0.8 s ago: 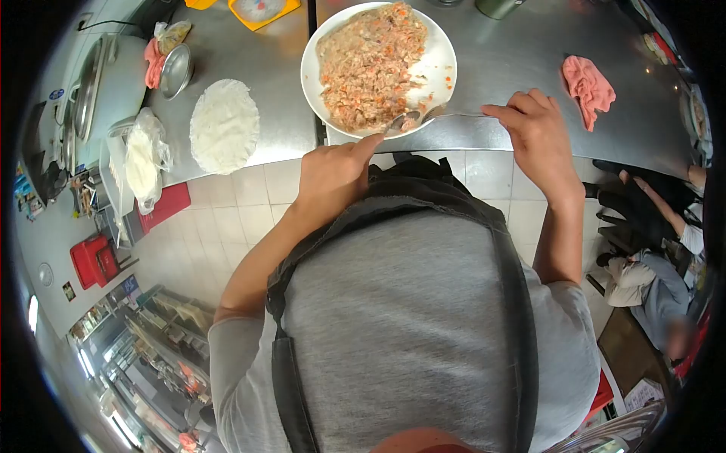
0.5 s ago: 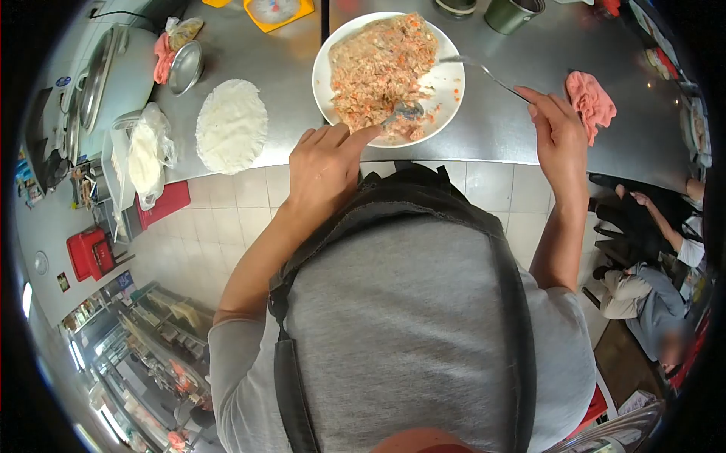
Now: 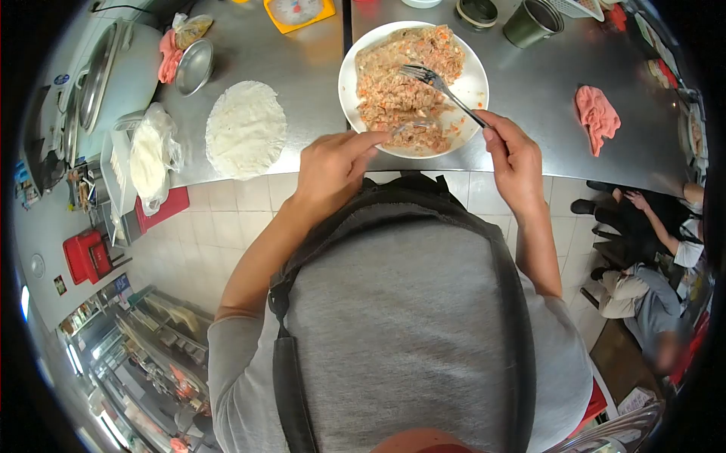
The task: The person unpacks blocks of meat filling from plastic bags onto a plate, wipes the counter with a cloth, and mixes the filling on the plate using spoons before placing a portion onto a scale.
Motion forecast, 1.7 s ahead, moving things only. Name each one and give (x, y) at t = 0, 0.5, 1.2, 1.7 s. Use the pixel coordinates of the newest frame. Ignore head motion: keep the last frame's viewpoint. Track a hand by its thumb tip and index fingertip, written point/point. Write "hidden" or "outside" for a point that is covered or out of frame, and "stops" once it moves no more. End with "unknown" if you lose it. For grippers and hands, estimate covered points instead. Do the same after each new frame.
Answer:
metal spoon: (404, 128) (424, 146) outside outside
metal fork: (445, 91) (477, 160) outside outside
small portion of meat filling: (422, 134) (437, 144) outside outside
left hand: (367, 145)/(385, 132) (396, 166)/(405, 152) (209, 2)/outside outside
right hand: (488, 128)/(480, 112) (530, 172)/(520, 162) outside outside

